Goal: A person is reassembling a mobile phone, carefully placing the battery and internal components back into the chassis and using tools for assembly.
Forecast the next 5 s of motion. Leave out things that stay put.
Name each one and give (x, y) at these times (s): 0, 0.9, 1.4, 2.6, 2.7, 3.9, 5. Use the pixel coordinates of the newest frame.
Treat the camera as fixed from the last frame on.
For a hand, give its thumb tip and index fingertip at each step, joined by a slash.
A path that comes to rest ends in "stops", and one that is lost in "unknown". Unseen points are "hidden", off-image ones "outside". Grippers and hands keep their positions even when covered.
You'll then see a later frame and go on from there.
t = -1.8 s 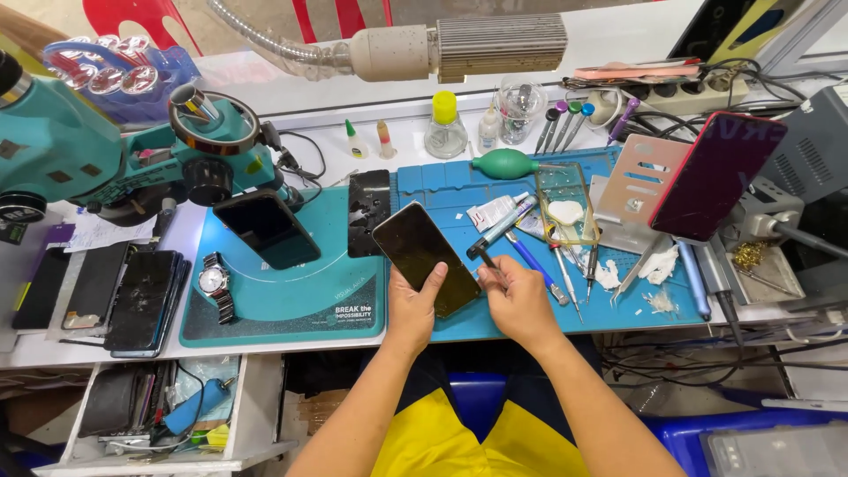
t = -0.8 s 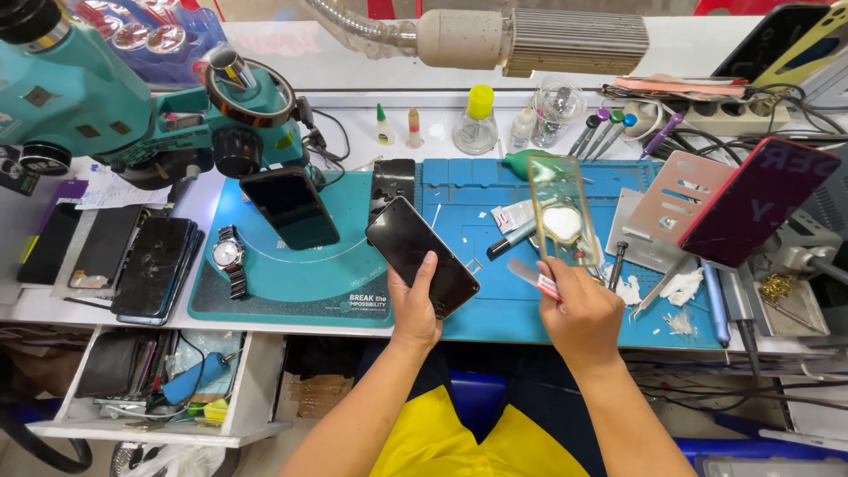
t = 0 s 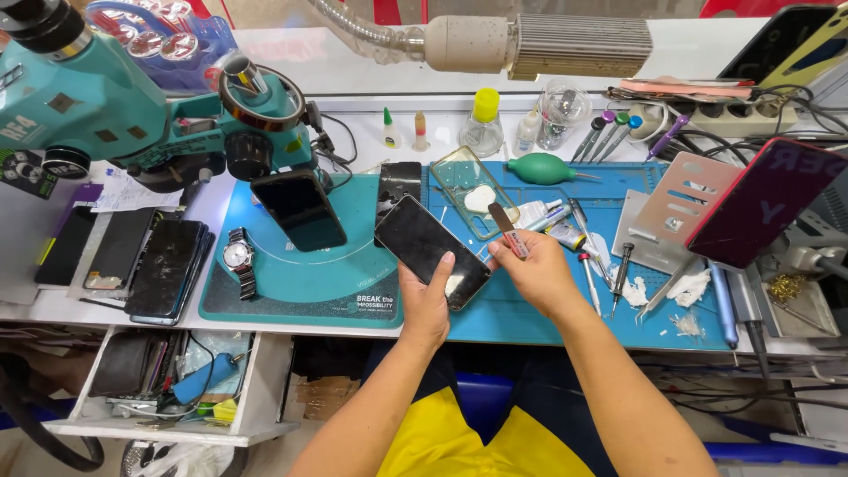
black smartphone body: (432, 252) (454, 255) (537, 285) (556, 289) (557, 290) (515, 283) (496, 273)
flat metal pry tool with red-white label: (507, 231) (515, 192) (674, 276) (639, 282) (629, 293) (628, 286) (557, 319)
left hand: (454, 254)/(422, 232) (463, 256)/(435, 228) (547, 310)/(525, 254) (574, 306)/(554, 272) (570, 304)/(554, 278) (554, 286)/(504, 261) (529, 266)/(493, 266)
right hand: (492, 246)/(490, 257) (511, 187)/(509, 184) (623, 268)/(619, 259) (582, 276)/(590, 271) (583, 279)/(589, 279) (561, 270)/(577, 273) (532, 267)/(535, 282)

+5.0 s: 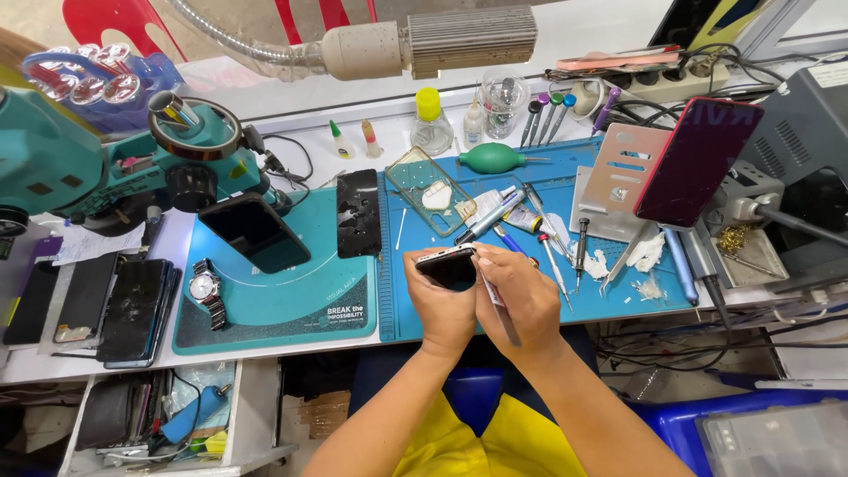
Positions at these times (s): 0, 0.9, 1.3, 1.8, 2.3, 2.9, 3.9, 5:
flat metal pry tool with red-white label: (500, 305) (486, 266) (502, 267) (539, 276) (509, 280) (531, 265) (528, 294) (596, 299)
left hand: (479, 257)/(444, 262) (440, 244)/(410, 230) (431, 243)/(402, 223) (412, 239)/(391, 227) (418, 238)/(393, 228) (416, 243)/(391, 231) (420, 243)/(393, 233) (413, 293)/(400, 279)
right hand: (470, 258)/(475, 272) (455, 259)/(469, 265) (462, 264)/(471, 267) (495, 274)/(499, 275) (476, 274)/(487, 279) (486, 268)/(495, 267) (501, 286)/(507, 294) (555, 304)/(554, 313)

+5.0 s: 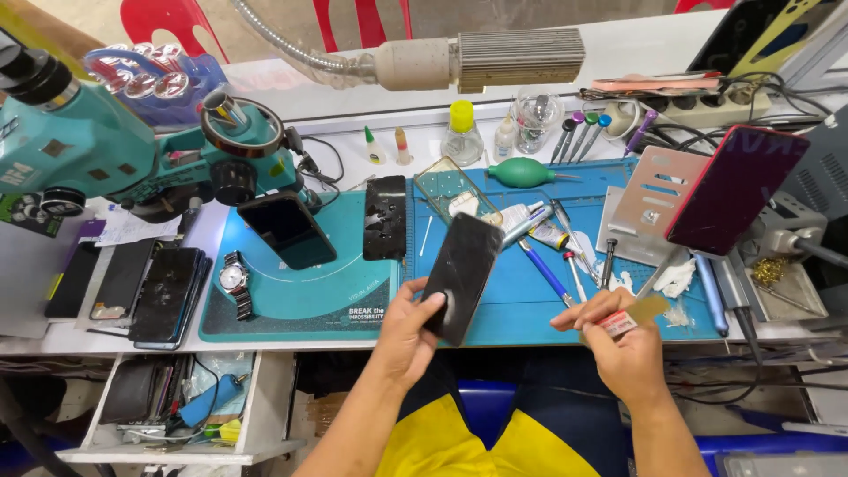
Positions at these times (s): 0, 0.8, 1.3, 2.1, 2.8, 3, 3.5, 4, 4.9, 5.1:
black smartphone body: (460, 278) (474, 261) (472, 272) (468, 265) (470, 268) (476, 269) (475, 270) (472, 269) (466, 261) (465, 262)
flat metal pry tool with red-white label: (628, 318) (547, 316) (580, 248) (537, 255) (535, 250) (547, 250) (539, 261) (540, 257) (488, 291) (487, 292)
left hand: (440, 296)/(427, 281) (503, 280)/(478, 261) (511, 297)/(449, 250) (527, 295)/(458, 250) (525, 300)/(464, 257) (530, 303)/(468, 252) (535, 302)/(472, 255) (530, 301)/(474, 256) (519, 302)/(462, 269) (522, 298)/(465, 267)
right hand: (584, 319)/(583, 328) (529, 306)/(516, 286) (582, 239)/(551, 242) (494, 251)/(508, 247) (488, 234)/(506, 241) (501, 237)/(517, 242) (491, 244)/(509, 249) (496, 240)/(514, 248) (484, 249)/(488, 270) (484, 248)/(488, 277)

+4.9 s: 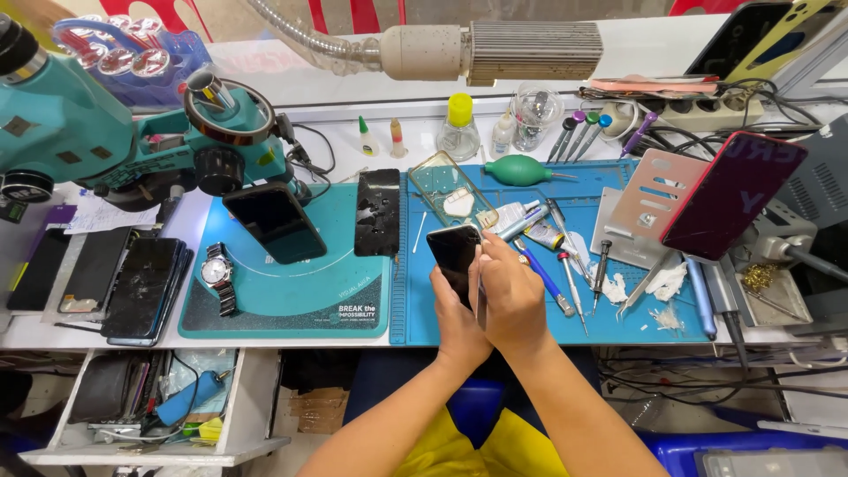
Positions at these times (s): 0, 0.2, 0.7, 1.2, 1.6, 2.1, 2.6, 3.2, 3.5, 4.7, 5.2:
black smartphone body: (457, 261) (456, 262) (462, 271) (463, 271) (465, 284) (451, 275) (431, 279) (435, 275) (437, 279) (452, 285) (459, 287)
phone back cover: hidden hidden hidden (481, 265) (493, 255) (498, 261) (506, 216) (459, 194) stops
flat metal pry tool with red-white label: (481, 294) (481, 294) (552, 319) (528, 329) (549, 311) (572, 292) (576, 252) (538, 279) (519, 287) (624, 272) (624, 272)
silver marker with black cap: (522, 224) (522, 224) (522, 224) (522, 224) (522, 224) (522, 224) (522, 224) (522, 224) (522, 224) (523, 248) (585, 211)
left hand: (510, 303)/(453, 268) (513, 299)/(456, 266) (490, 295)/(462, 256) (492, 297)/(466, 250) (491, 308)/(466, 240) (458, 290)/(473, 271) (423, 296)/(432, 248) (424, 296)/(453, 262) (427, 301)/(454, 267) (453, 287)/(448, 258) (466, 293)/(454, 264)
right hand: (479, 250)/(482, 272) (478, 250)/(482, 279) (544, 294)/(518, 286) (516, 309)/(505, 292) (551, 287)/(534, 276) (550, 284)/(532, 290) (555, 244)/(541, 256) (529, 261)/(522, 249) (501, 287)/(511, 264) (526, 278)/(508, 249) (595, 262)/(576, 241)

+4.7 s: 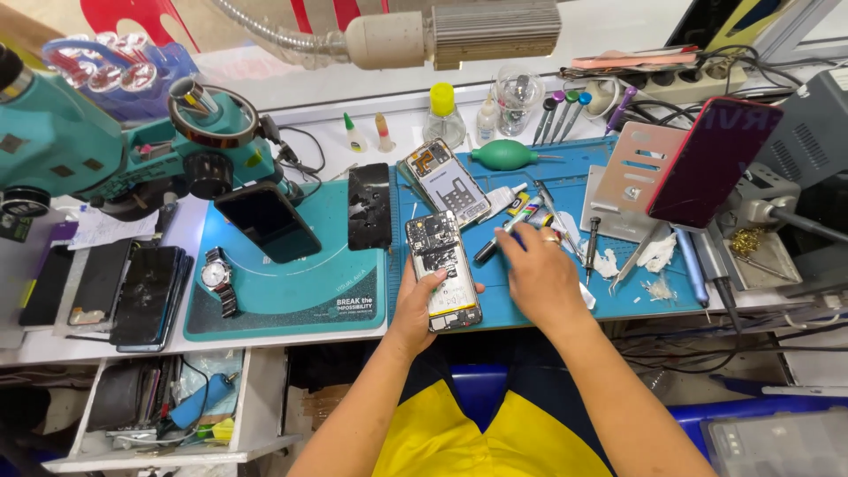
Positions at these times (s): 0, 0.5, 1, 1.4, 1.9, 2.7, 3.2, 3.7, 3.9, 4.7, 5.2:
black smartphone body: (444, 272) (451, 273) (457, 267) (480, 273) (476, 274) (469, 271) (473, 269) (463, 271) stops
silver screwdriver with red cap: (550, 249) (550, 249) (559, 251) (559, 244) (559, 250) (543, 252) (513, 250) hidden hidden hidden (509, 246)
silver marker with black cap: (507, 229) (566, 189) (574, 198) stops
left hand: (445, 273)/(439, 246) (457, 278)/(445, 252) (487, 295)/(443, 233) (464, 308)/(476, 236) (471, 305)/(472, 235) (470, 299)/(475, 235) (469, 297)/(470, 235) (474, 298)/(463, 230) (474, 298)/(461, 228) (480, 286)/(478, 279) (483, 273)/(477, 264)
right hand: (518, 261)/(498, 234) (584, 240)/(563, 220) (563, 285)/(565, 279) (561, 267)/(563, 253) (563, 255)/(576, 215) (548, 258)/(550, 227) (518, 258)/(516, 230) (490, 247)/(478, 226) (492, 242)/(489, 231) (488, 254)/(498, 237) (505, 252)/(510, 238)

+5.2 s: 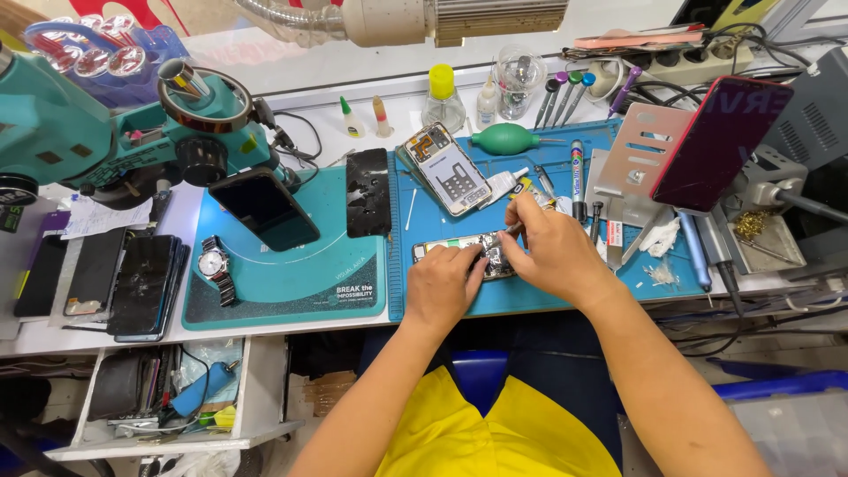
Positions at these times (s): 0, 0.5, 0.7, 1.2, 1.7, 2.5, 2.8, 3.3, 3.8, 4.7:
black smartphone body: (466, 257) (467, 258) (468, 257) (468, 259) (468, 259) (469, 261) (465, 242) (461, 233) (472, 242) (471, 263)
silver screwdriver with red cap: (511, 232) (533, 240) (541, 247) (542, 249) (556, 259) (585, 271) (591, 275) (583, 275) (582, 275) (575, 257)
left hand: (483, 260)/(478, 251) (477, 256)/(475, 254) (475, 252)/(474, 251) (476, 256)/(475, 254) (458, 201)/(456, 198) (475, 291)/(467, 218) (476, 269)/(450, 234) (466, 232)/(451, 211) (477, 248)/(462, 215) (490, 283)/(465, 235)
right hand: (506, 238)/(511, 224) (526, 247)/(536, 234) (530, 257)/(539, 247) (539, 251)/(548, 243) (555, 257)/(567, 252) (587, 270)/(605, 269) (597, 274)/(612, 272) (594, 277)/(608, 274) (590, 277)/(605, 275) (576, 257)/(594, 259)

